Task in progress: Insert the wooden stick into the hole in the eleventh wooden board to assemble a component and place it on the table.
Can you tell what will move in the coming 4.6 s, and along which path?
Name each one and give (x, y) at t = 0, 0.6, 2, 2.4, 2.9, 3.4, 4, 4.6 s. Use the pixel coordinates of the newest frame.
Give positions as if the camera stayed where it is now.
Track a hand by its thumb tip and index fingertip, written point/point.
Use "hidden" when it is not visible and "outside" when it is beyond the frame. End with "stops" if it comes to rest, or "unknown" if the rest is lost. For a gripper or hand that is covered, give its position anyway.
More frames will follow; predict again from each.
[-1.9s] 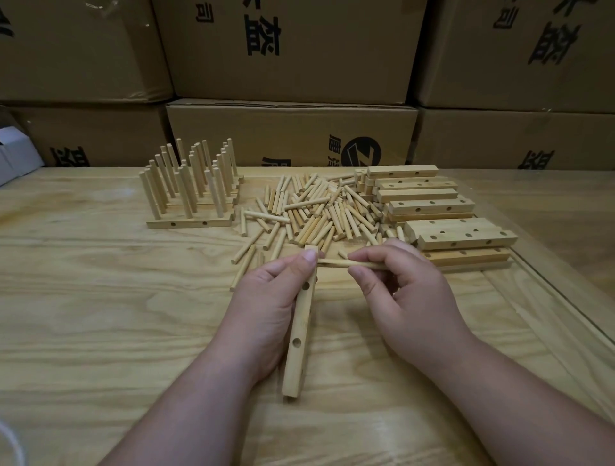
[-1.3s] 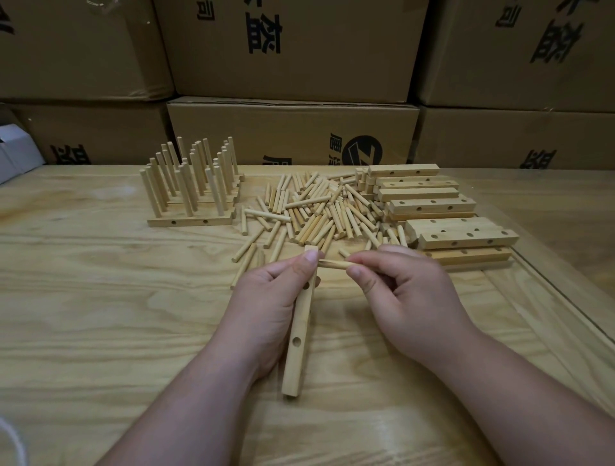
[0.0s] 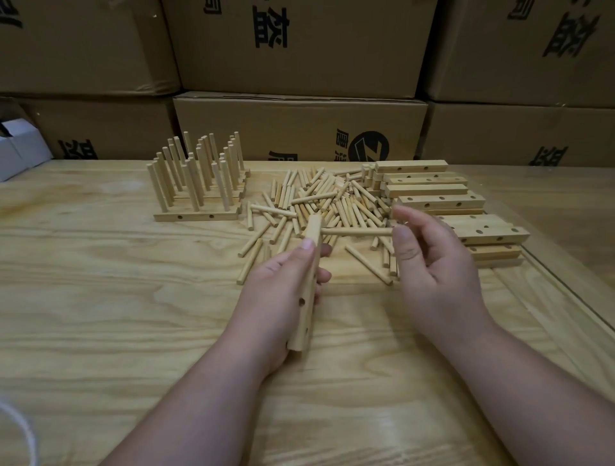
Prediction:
wooden board with holes: (307, 283) (289, 272) (296, 270) (299, 272) (301, 271) (299, 271) (304, 271) (307, 279)
wooden stick: (357, 232) (306, 197) (343, 216) stops
wooden stick: (368, 264) (355, 237) (337, 267) (339, 268) (342, 269) (342, 263) (347, 259) (352, 265)
left hand: (312, 238)/(335, 247) (273, 237)/(310, 236) (295, 236)/(317, 235) (300, 237)/(319, 240) (304, 237)/(318, 246) (297, 231)/(318, 232) (306, 236)/(321, 232) (308, 238)/(322, 232)
right hand: (394, 227)/(388, 205) (378, 249)/(375, 248) (354, 265)/(347, 263) (358, 265)/(347, 269) (355, 268)/(347, 279) (361, 259)/(391, 197) (363, 252)/(390, 194) (358, 252)/(390, 196)

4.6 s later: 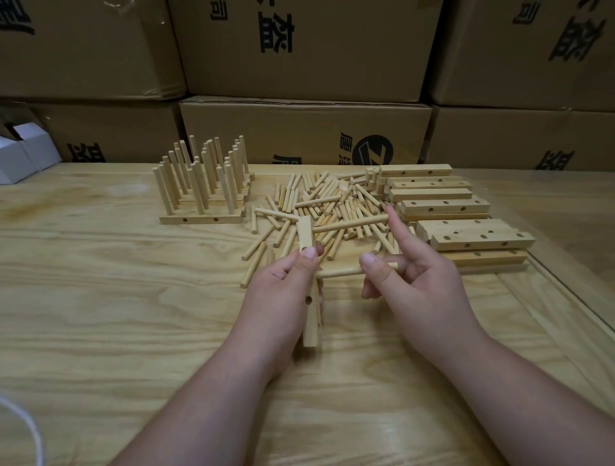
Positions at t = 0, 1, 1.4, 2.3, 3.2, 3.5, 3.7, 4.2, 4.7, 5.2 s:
wooden board with holes: (310, 283) (294, 272) (294, 273) (295, 273) (296, 272) (296, 272) (296, 272) (296, 272) (295, 272) (286, 263)
wooden stick: (351, 223) (325, 211) (326, 212) (328, 212) (330, 213) (330, 212) (330, 213) (330, 213) (328, 211) (315, 199)
wooden stick: (356, 270) (334, 252) (335, 252) (336, 253) (337, 254) (337, 253) (337, 254) (338, 255) (335, 252) (324, 246)
wooden stick: hidden hidden hidden hidden hidden hidden hidden (388, 279) (383, 258) (335, 283)
left hand: (312, 242)/(325, 237) (285, 237)/(314, 240) (286, 236)/(313, 238) (287, 236)/(315, 239) (288, 238)/(316, 239) (288, 237)/(316, 238) (288, 237)/(316, 238) (288, 236)/(315, 240) (286, 236)/(313, 238) (270, 227)/(302, 219)
right hand: (361, 257)/(394, 201) (365, 282)/(362, 253) (357, 286)/(350, 263) (354, 284)/(366, 250) (360, 282)/(376, 258) (363, 279)/(380, 257) (360, 280)/(373, 258) (378, 281)/(386, 265) (384, 255)/(378, 253) (344, 289)/(327, 285)

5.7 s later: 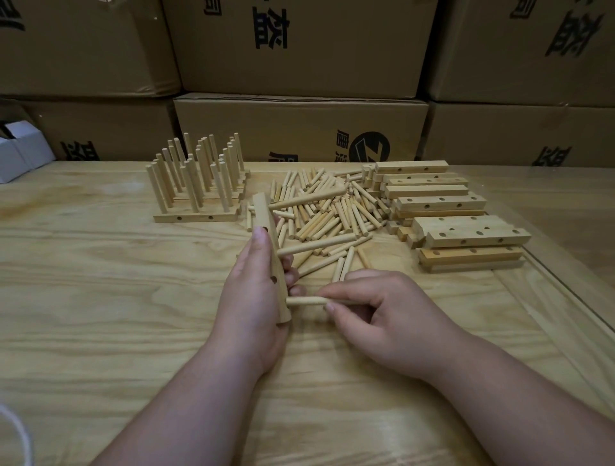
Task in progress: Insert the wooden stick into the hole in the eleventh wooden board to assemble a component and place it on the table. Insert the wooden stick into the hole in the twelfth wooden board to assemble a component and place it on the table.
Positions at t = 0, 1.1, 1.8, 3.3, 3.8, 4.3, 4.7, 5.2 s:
wooden board with holes: (274, 259) (279, 252) (283, 249) (189, 231) (188, 223) (194, 223) stops
wooden stick: (307, 198) (329, 205) (266, 186) (150, 205) (152, 196) stops
wooden stick: (316, 244) (329, 257) (305, 211) (187, 202) (186, 195) stops
wooden stick: (317, 302) (313, 307) (347, 235) (222, 199) (221, 194) stops
left hand: (260, 222)/(288, 218) (268, 227)/(300, 244) (282, 243)/(287, 229) unknown
right hand: (328, 306)/(308, 293) (311, 310)/(304, 309) (330, 284)/(336, 276) (232, 221)/(229, 229) (228, 216)/(230, 225) (241, 197)/(245, 207) (329, 189)/(329, 209) (380, 259)/(378, 271)

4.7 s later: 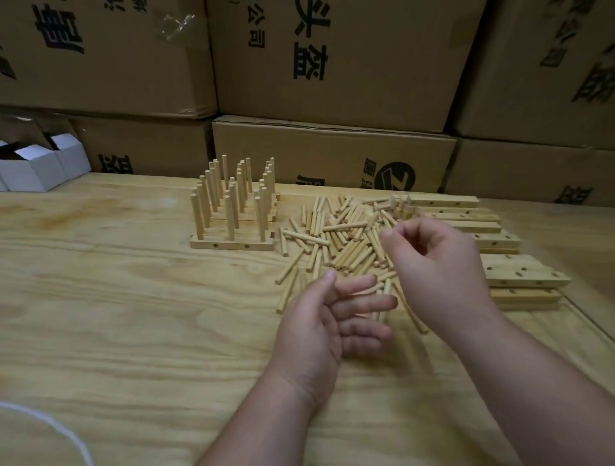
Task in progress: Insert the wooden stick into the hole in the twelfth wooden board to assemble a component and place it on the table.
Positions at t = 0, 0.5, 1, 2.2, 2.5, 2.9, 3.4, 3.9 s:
wooden board with holes: (521, 276) (521, 276) (521, 276) (366, 284) (359, 284) (327, 269) (317, 283) (320, 285)
wooden stick: (409, 317) (409, 317) (409, 317) (409, 317) (409, 317) (409, 317) (404, 302) (418, 304)
wooden stick: (407, 327) (407, 327) (407, 327) (407, 327) (407, 327) (407, 327) (407, 327) (428, 315)
left hand: (343, 271)/(385, 291) (346, 280)/(385, 289) (349, 284)/(383, 287) (396, 312)/(391, 275) (365, 284)/(360, 267) (323, 261)/(324, 249) (321, 269)/(333, 264) (326, 269)/(331, 259)
right hand: (385, 228)/(383, 247) (423, 296)/(421, 308) (429, 292)/(424, 289) (402, 298)/(388, 273) (395, 304)/(388, 275) (397, 300)/(395, 286) (382, 315)/(367, 287) (414, 308)/(412, 290)

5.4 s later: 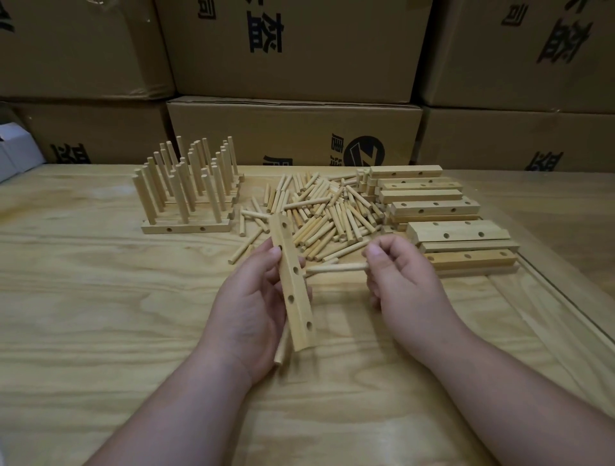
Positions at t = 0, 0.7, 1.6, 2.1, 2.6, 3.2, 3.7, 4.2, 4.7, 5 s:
wooden board with holes: (292, 282) (298, 290) (298, 303) (306, 316) (307, 318) (313, 299) (317, 272) (314, 269) (316, 269) (288, 257)
wooden stick: (338, 268) (347, 240) (344, 248) (347, 250) (352, 254) (328, 219) (303, 200) (315, 208) (320, 209) (255, 192)
darker wooden stick: hidden hidden (283, 361) (289, 359) (292, 354) (292, 334) (311, 341) (304, 348) (294, 344) (301, 333)
wooden stick: (283, 344) (281, 335) (283, 335) (284, 335) (285, 332) (281, 319) (304, 308) (300, 312) (309, 312) (284, 294)
left hand: (285, 251)/(295, 238) (295, 245)/(309, 252) (301, 241)/(316, 258) (312, 254)/(323, 265) (314, 259)/(322, 260) (295, 247)/(315, 255) (280, 239)/(297, 238) (286, 243)/(300, 241) (288, 245)/(302, 242) (243, 233)/(268, 230)
right hand: (370, 242)/(362, 259) (367, 243)/(357, 235) (377, 240)/(364, 242) (376, 241)/(367, 241) (352, 257)/(345, 248) (373, 232)/(370, 205) (332, 250)/(318, 280) (304, 304)/(316, 271) (310, 299)/(318, 268) (317, 298)/(309, 281)

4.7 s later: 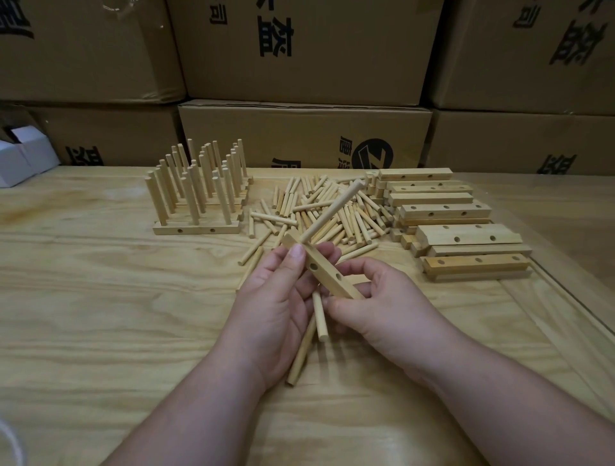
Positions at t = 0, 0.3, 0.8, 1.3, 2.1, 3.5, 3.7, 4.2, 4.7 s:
wooden board with holes: (327, 272) (298, 259) (290, 282) (298, 289) (296, 297) (288, 294) (287, 294) (287, 294) (277, 291)
wooden stick: (331, 211) (266, 195) (299, 209) (313, 214) (314, 220) (307, 220) (306, 220) (305, 220) (263, 208)
darker wooden stick: (304, 346) (310, 335) (341, 256) (335, 267) (330, 272) (324, 272) (323, 271) (322, 271) (278, 253)
wooden stick: (320, 314) (294, 296) (295, 322) (298, 327) (292, 343) (287, 348) (286, 348) (286, 349) (295, 320)
left hand: (299, 247)/(312, 244) (254, 235)/(278, 232) (260, 234)/(274, 233) (276, 235)/(276, 230) (268, 236)/(298, 236) (260, 232)/(286, 236) (258, 234)/(286, 238) (261, 234)/(289, 239) (253, 236)/(293, 243)
right hand: (320, 302)/(328, 270) (327, 300)/(319, 283) (378, 247)/(371, 248) (372, 258)/(365, 258) (361, 256)/(353, 257) (355, 257)/(348, 289) (352, 260)/(348, 294) (349, 259)/(344, 293) (346, 267)/(335, 258)

